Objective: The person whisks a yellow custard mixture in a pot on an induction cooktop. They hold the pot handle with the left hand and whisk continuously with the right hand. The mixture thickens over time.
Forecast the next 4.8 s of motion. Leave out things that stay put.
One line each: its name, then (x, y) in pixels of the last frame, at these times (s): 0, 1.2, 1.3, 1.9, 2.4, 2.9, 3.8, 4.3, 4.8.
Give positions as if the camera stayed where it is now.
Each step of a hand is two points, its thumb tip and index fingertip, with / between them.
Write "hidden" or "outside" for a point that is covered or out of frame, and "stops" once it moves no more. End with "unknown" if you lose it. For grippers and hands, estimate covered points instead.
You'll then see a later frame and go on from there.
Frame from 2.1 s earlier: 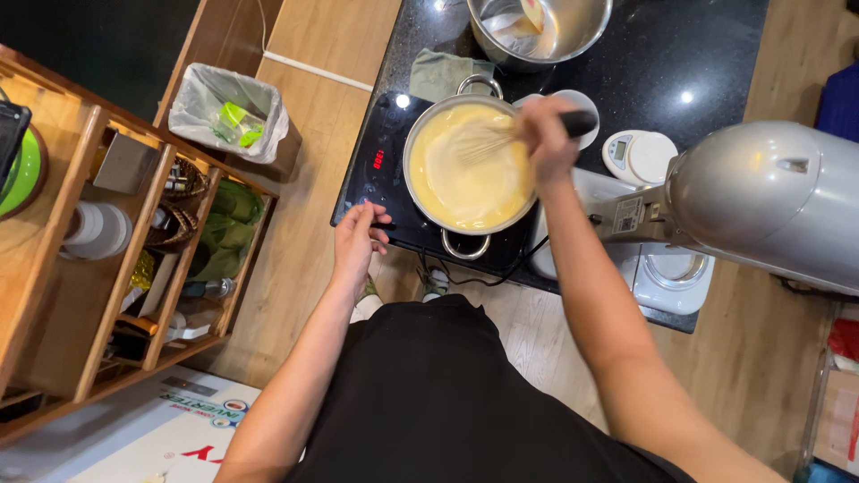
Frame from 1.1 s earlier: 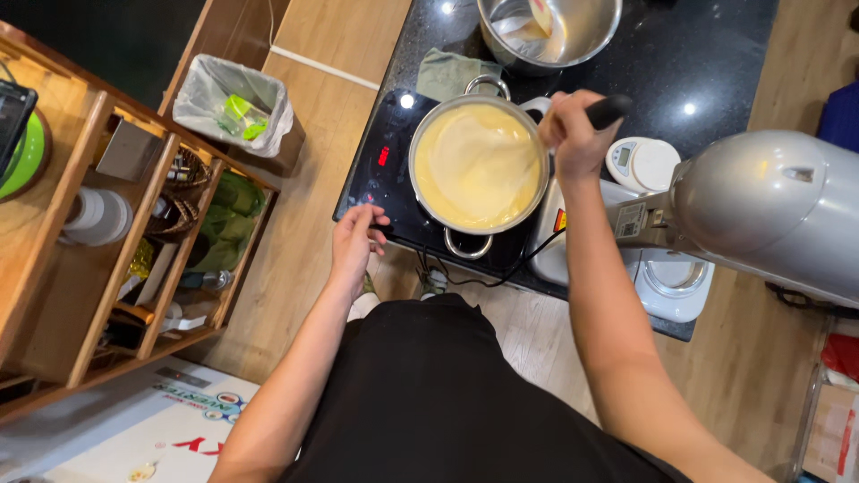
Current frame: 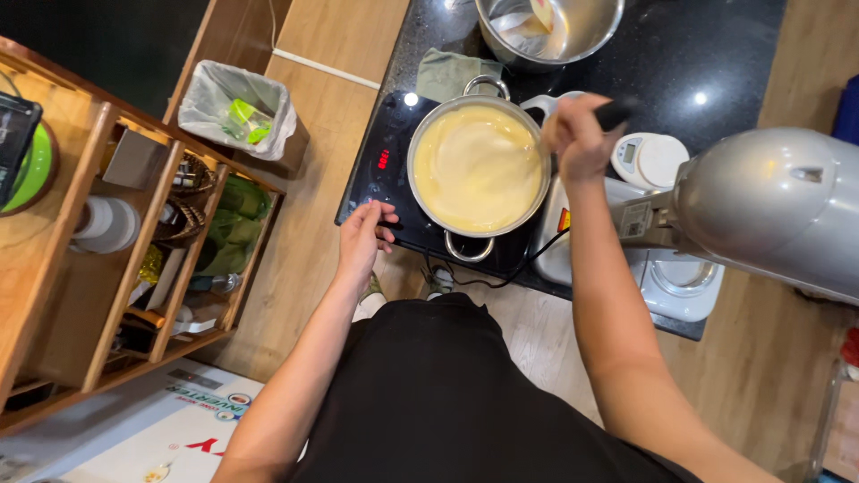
wire whisk with black handle: (553, 130) (531, 136) (527, 154) (540, 151) (528, 157) (520, 152) (554, 142) (536, 147) (524, 149)
left hand: (376, 202)/(391, 209) (380, 200)/(397, 207) (380, 202)/(397, 209) (381, 205)/(397, 212) (385, 206)/(400, 212) (385, 207)/(401, 214) (394, 210)/(409, 215) (401, 221)/(413, 224) (403, 219)/(417, 225)
right hand: (558, 107)/(574, 136) (544, 113)/(556, 134) (521, 126)/(542, 143) (543, 112)/(553, 132) (519, 129)/(537, 150) (516, 133)/(536, 152) (549, 108)/(566, 130) (527, 115)/(543, 130) (516, 126)/(543, 143)

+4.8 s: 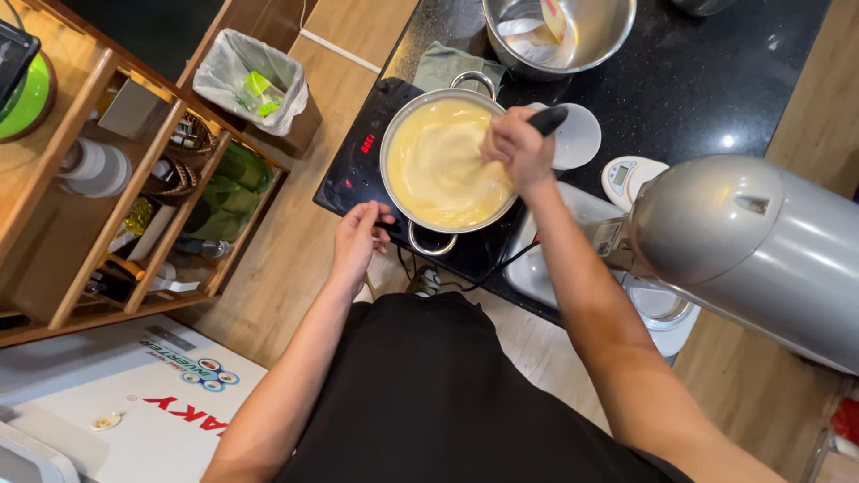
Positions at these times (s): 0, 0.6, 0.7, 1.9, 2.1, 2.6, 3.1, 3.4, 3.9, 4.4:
wire whisk with black handle: (498, 150) (500, 151) (525, 145) (526, 152) (508, 161) (503, 143) (530, 138) (524, 135) (497, 149) (499, 148)
left hand: (375, 205)/(388, 212) (411, 230)/(410, 225) (411, 230)/(412, 225) (422, 234)/(424, 232) (424, 233)/(428, 234) (421, 232)/(428, 234) (422, 231)/(427, 240) (419, 227)/(424, 236) (416, 230)/(420, 240) (363, 134)/(378, 141)
right hand: (493, 125)/(518, 147) (497, 124)/(517, 144) (521, 104)/(539, 133) (557, 109)/(567, 138) (510, 126)/(524, 144) (508, 114)/(523, 140) (528, 99)/(551, 130) (526, 97)/(550, 131) (490, 118)/(510, 141) (506, 121)/(507, 145)

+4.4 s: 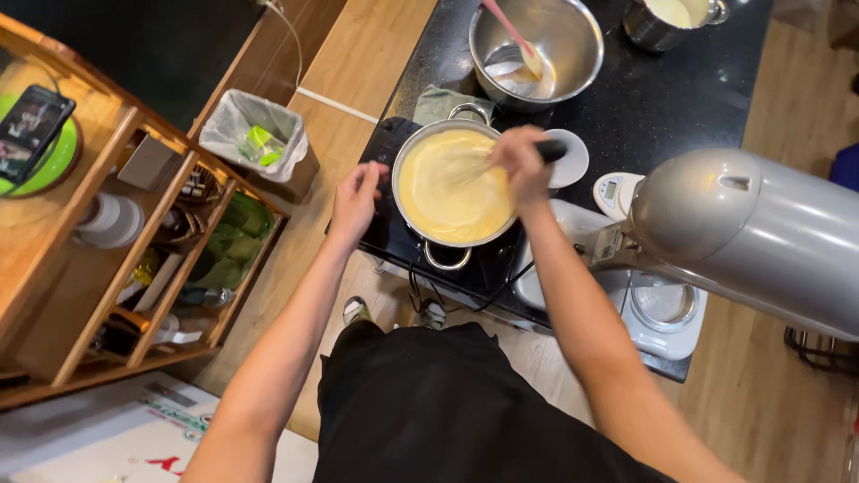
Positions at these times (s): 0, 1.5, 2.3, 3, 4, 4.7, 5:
wire whisk with black handle: (501, 161) (501, 184) (506, 210) (468, 196) (468, 204) (484, 204) (489, 199)
left hand: (372, 163)/(385, 169) (483, 106)/(474, 119) (505, 122)/(487, 140) (503, 109)/(480, 116) stops
right hand: (504, 137)/(507, 158) (521, 166)/(515, 184) (529, 202)/(516, 222) (494, 193)/(470, 219) (507, 199)/(490, 212) (515, 210)/(485, 224) (515, 205)/(493, 216)

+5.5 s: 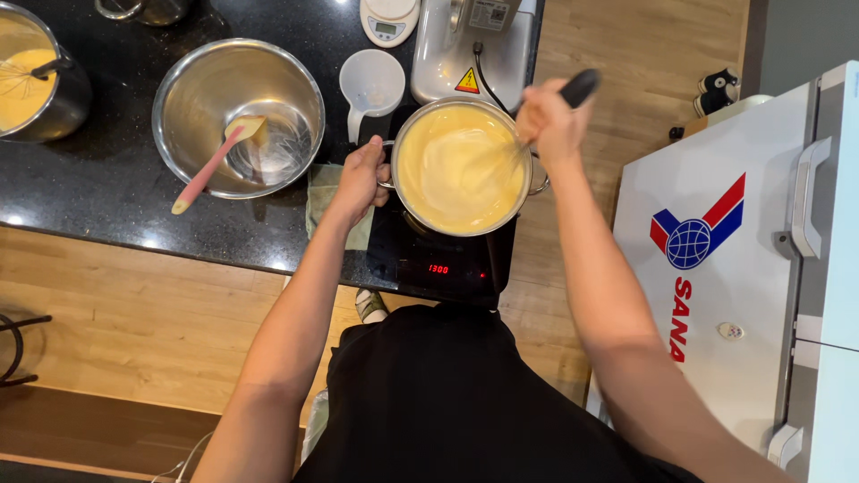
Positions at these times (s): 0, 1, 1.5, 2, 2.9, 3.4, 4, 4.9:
wire whisk with black handle: (526, 140) (498, 150) (511, 138) (531, 137) (525, 129) (529, 148) (530, 145) (533, 140)
right hand: (527, 92)/(545, 111) (500, 124)/(521, 152) (522, 110)/(533, 140) (543, 95)/(564, 126) (535, 96)/(550, 128) (527, 104)/(544, 120) (530, 101)/(555, 129) (541, 97)/(555, 116)

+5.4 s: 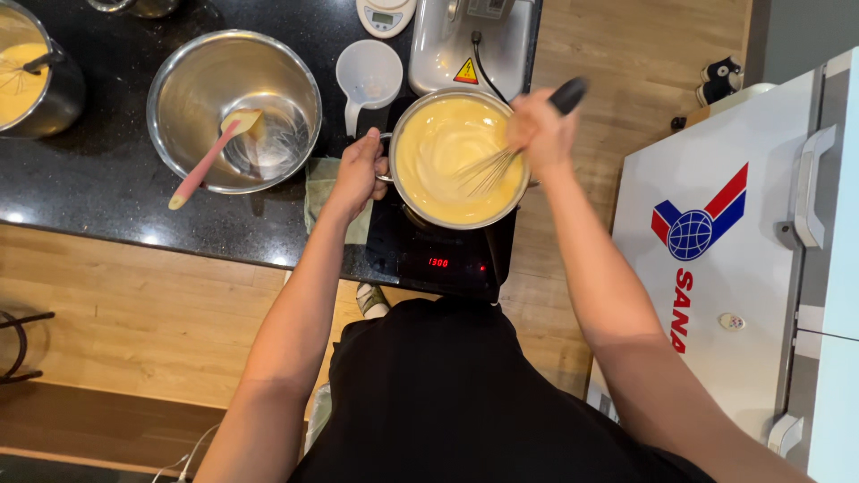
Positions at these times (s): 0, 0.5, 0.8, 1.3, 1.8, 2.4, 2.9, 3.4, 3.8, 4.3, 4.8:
wire whisk with black handle: (519, 145) (496, 149) (503, 150) (504, 133) (533, 121) (522, 114) (517, 120) (493, 132) (511, 104) (490, 106) (470, 103)
left hand: (375, 127)/(375, 155) (374, 128)/(373, 157) (374, 128)/(373, 156) (374, 129)/(374, 157) (374, 130)/(374, 158) (374, 129)/(374, 158) (361, 145)/(378, 163) (365, 144)/(381, 158) (366, 144)/(381, 155) (357, 150)/(369, 170) (404, 249)/(425, 251)
right hand: (515, 101)/(536, 126) (500, 116)/(526, 139) (501, 116)/(523, 131) (517, 106)/(514, 111) (540, 78)/(558, 111) (529, 76)/(545, 105) (503, 72)/(515, 88) (483, 107)/(509, 117) (496, 58)/(517, 73) (468, 94)/(489, 87) (450, 86)/(483, 88)

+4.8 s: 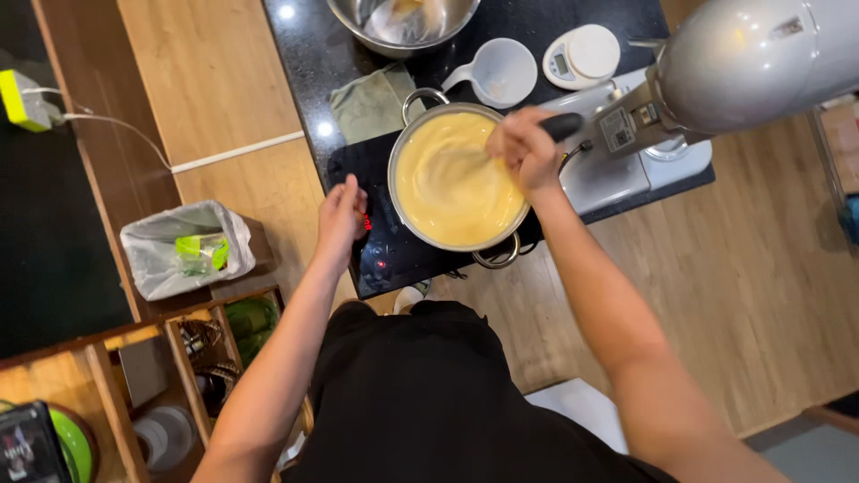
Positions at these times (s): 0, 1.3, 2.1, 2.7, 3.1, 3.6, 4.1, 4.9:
wire whisk with black handle: (503, 150) (508, 129) (491, 143) (488, 139) (498, 123) (499, 117) (511, 141) (498, 153)
left hand: (351, 176)/(362, 199) (472, 260)/(490, 267) (448, 250)/(470, 258) (447, 254)/(470, 262) (444, 260)/(468, 263) (446, 275)/(460, 276) (463, 264)/(473, 270) (469, 270)/(476, 286)
right hand: (506, 121)/(523, 155) (496, 78)/(535, 86) (464, 124)/(495, 117) (450, 120)/(478, 115) (487, 85)/(517, 95) (480, 83)/(512, 92) (486, 108)/(514, 115) (487, 114)/(515, 123)

